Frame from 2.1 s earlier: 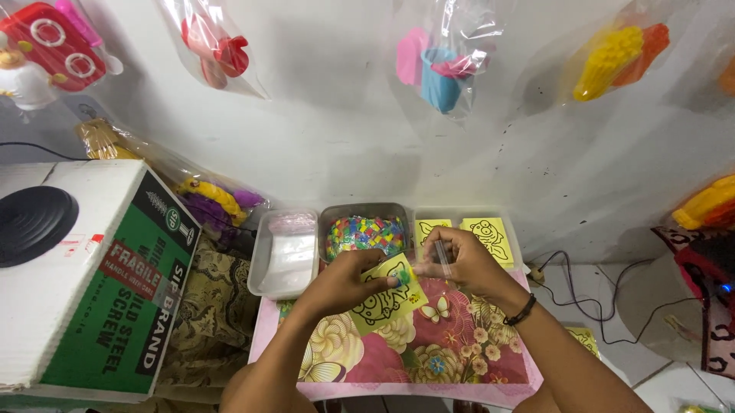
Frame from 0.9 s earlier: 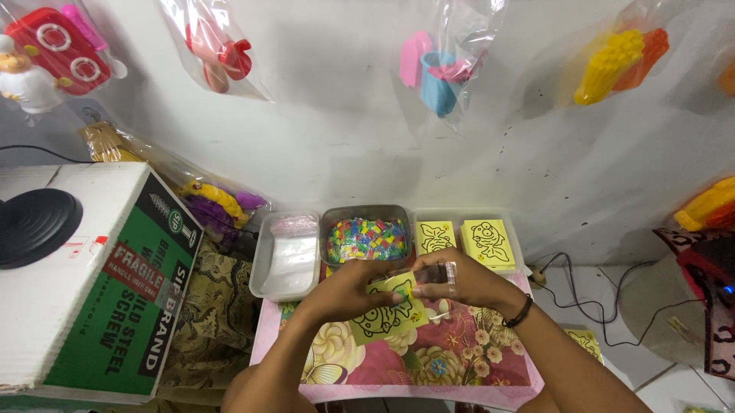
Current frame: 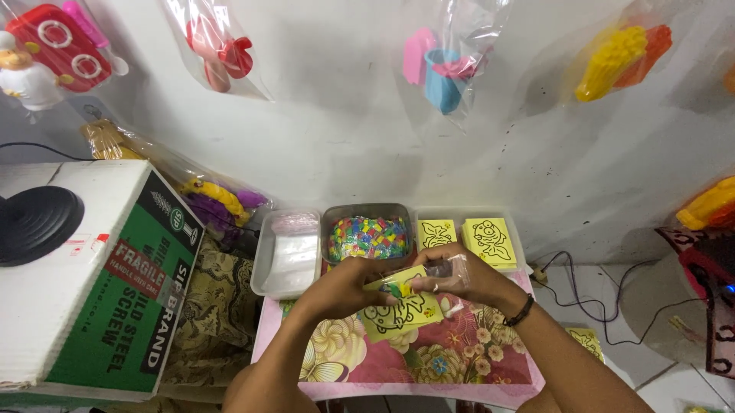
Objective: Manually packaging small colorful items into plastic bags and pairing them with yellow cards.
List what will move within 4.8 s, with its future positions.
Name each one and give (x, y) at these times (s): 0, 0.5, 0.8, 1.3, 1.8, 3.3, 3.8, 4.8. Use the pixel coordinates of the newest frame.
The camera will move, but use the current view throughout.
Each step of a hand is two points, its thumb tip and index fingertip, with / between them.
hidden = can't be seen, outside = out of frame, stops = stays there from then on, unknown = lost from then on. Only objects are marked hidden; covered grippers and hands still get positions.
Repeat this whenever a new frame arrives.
clear packet with yellow fish card and colorful pieces: (400, 304) (407, 300) (397, 262) (398, 262) (399, 265) (403, 267) (406, 283) (409, 267)
left hand: (389, 303)/(397, 277) (399, 300)/(407, 274) (392, 263)/(392, 247) (397, 269)/(387, 239) (402, 283)/(382, 236) (408, 288)/(389, 244) (385, 245)/(387, 252) (385, 246)/(384, 234)
right hand: (409, 288)/(416, 284) (412, 273)/(413, 268) (482, 202)/(448, 214) (428, 257)/(426, 256) (429, 258)/(430, 260) (429, 252)/(426, 247) (431, 251)/(426, 257) (437, 240)/(430, 232)

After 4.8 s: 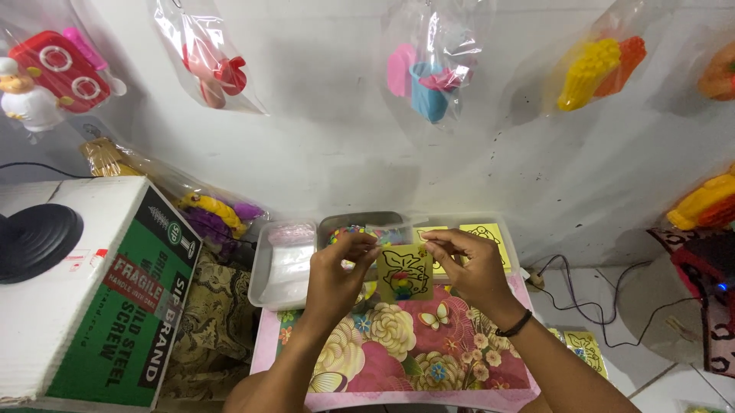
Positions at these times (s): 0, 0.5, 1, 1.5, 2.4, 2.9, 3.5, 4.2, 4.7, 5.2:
clear packet with yellow fish card and colorful pieces: (403, 272) (400, 262) (402, 279) (403, 292) (389, 316) (389, 306) (399, 290) (400, 284) (400, 283) (430, 255)
left hand: (379, 251)/(378, 240) (375, 250)/(376, 247) (372, 250)/(369, 255) (398, 278)/(388, 243) (386, 294)/(395, 267) (384, 285)/(391, 261) (373, 259)/(385, 251) (375, 259)/(379, 244) (376, 265)/(376, 244) (375, 270)/(373, 249)
right hand: (430, 244)/(423, 236) (428, 242)/(425, 244) (429, 245)/(420, 250) (426, 248)/(417, 255) (418, 301)/(394, 246) (418, 278)/(411, 228) (422, 267)/(423, 219) (422, 269)/(419, 221) (420, 270)/(418, 222) (449, 248)/(453, 203)

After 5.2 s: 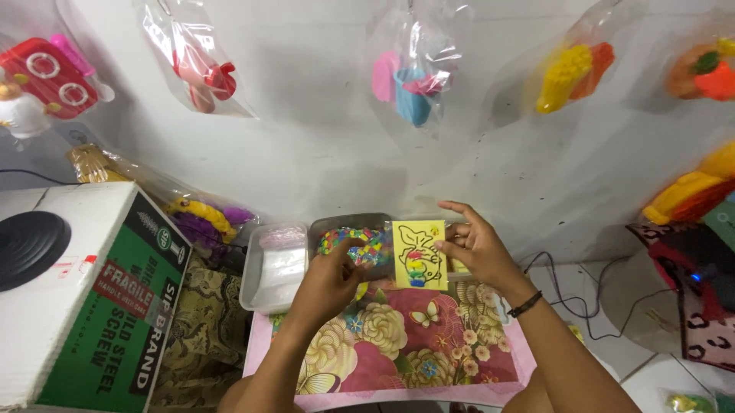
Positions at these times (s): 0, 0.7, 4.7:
clear packet with yellow fish card and colorful pieces: (419, 255) (607, 301) (576, 347)
left hand: (365, 270)/(363, 250) (358, 293)/(359, 288) (343, 295)/(345, 281)
right hand: (437, 247)/(439, 203) (644, 307)/(653, 289) (569, 283)/(562, 278)

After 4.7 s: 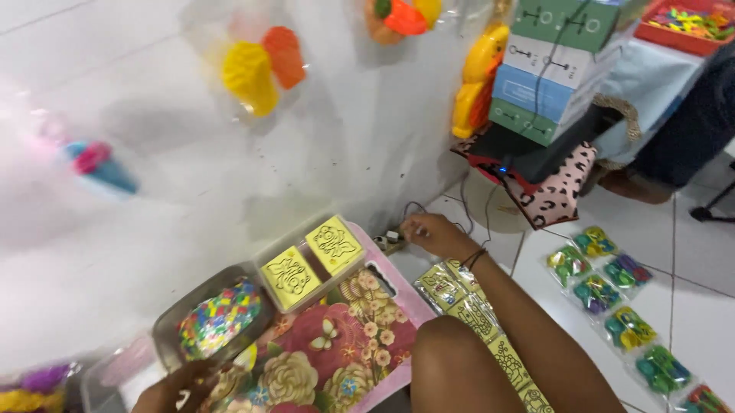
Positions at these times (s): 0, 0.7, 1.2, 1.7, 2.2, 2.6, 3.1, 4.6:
small clear plastic bag: hidden hidden hidden hidden hidden hidden (157, 382) (185, 355)
left hand: (211, 388)/(211, 369) (129, 409)/(131, 403) (181, 390)/(169, 407) (155, 393)/(143, 404) (173, 402)/(157, 412) (183, 403)/outside (168, 385)/(161, 400) (158, 369)/(150, 342)
right hand: (409, 236)/(404, 233) (294, 364)/(303, 357) (315, 349)/(321, 343) (308, 369)/(322, 353) (302, 373)/(320, 355) (304, 373)/(320, 357) (301, 371)/(319, 358) (219, 324)/(220, 322)

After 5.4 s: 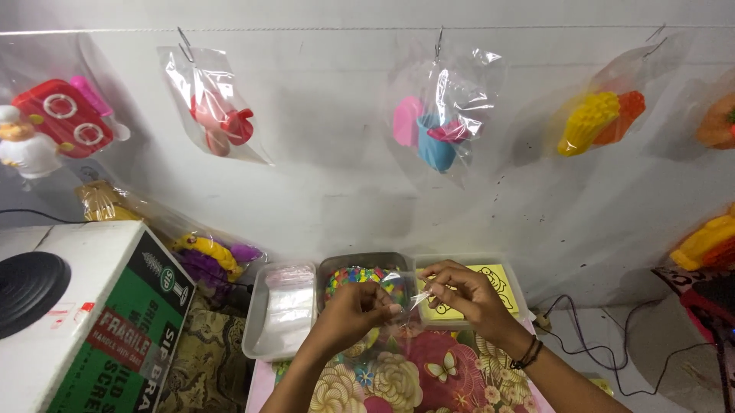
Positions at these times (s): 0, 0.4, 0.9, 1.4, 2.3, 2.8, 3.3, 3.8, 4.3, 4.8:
small clear plastic bag: (404, 307) (411, 317) (398, 311) (384, 310) (375, 323) (369, 331) (377, 326) (373, 327) (372, 315) (377, 309)
yellow card with fish drawing: (494, 285) (494, 285) (494, 285) (494, 285) (483, 285) (485, 261) (446, 289) (428, 262) (426, 264) (421, 277)
left hand: (395, 313)/(387, 316) (407, 330)/(403, 329) (390, 324)/(389, 306) (378, 323)/(375, 306) (357, 339)/(356, 319) (346, 346)/(344, 324) (354, 343)/(355, 321) (356, 330)/(354, 314) (360, 316)/(358, 307) (371, 313)/(369, 299)
right hand: (434, 290)/(431, 300) (430, 313)/(409, 308) (441, 296)/(405, 295) (468, 269)/(448, 283) (483, 308)/(483, 299) (511, 263)/(510, 261) (474, 279)/(455, 259) (450, 279)/(453, 245) (454, 277)/(456, 257) (452, 280)/(449, 265)

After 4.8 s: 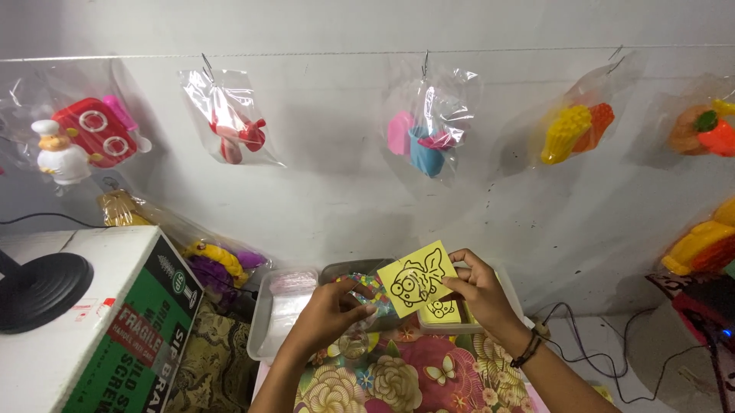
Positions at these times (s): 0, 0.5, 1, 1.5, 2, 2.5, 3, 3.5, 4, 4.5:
small clear plastic bag: (377, 310) (381, 315) (380, 318) (383, 314) (385, 320) (386, 326) (387, 330) (362, 319) (344, 310) (336, 306)
yellow card with fish drawing: (418, 279) (410, 288) (409, 286) (397, 298) (388, 314) (381, 329) (376, 337) (344, 335) (326, 321) (319, 309)
left hand: (371, 313)/(369, 300) (382, 313)/(378, 307) (385, 315)/(377, 312) (379, 313)/(374, 307) (383, 316)/(379, 308) (387, 322)/(383, 310) (382, 327)/(376, 315) (350, 324)/(348, 295) (334, 312)/(327, 285) (329, 304)/(323, 281)
right hand: (447, 282)/(445, 267) (439, 288)/(436, 267) (433, 289)/(430, 267) (429, 294)/(423, 283) (422, 307)/(411, 299) (417, 324)/(405, 312) (418, 318)/(413, 326) (418, 301)/(415, 315) (417, 323)/(405, 307) (388, 328)/(390, 320)

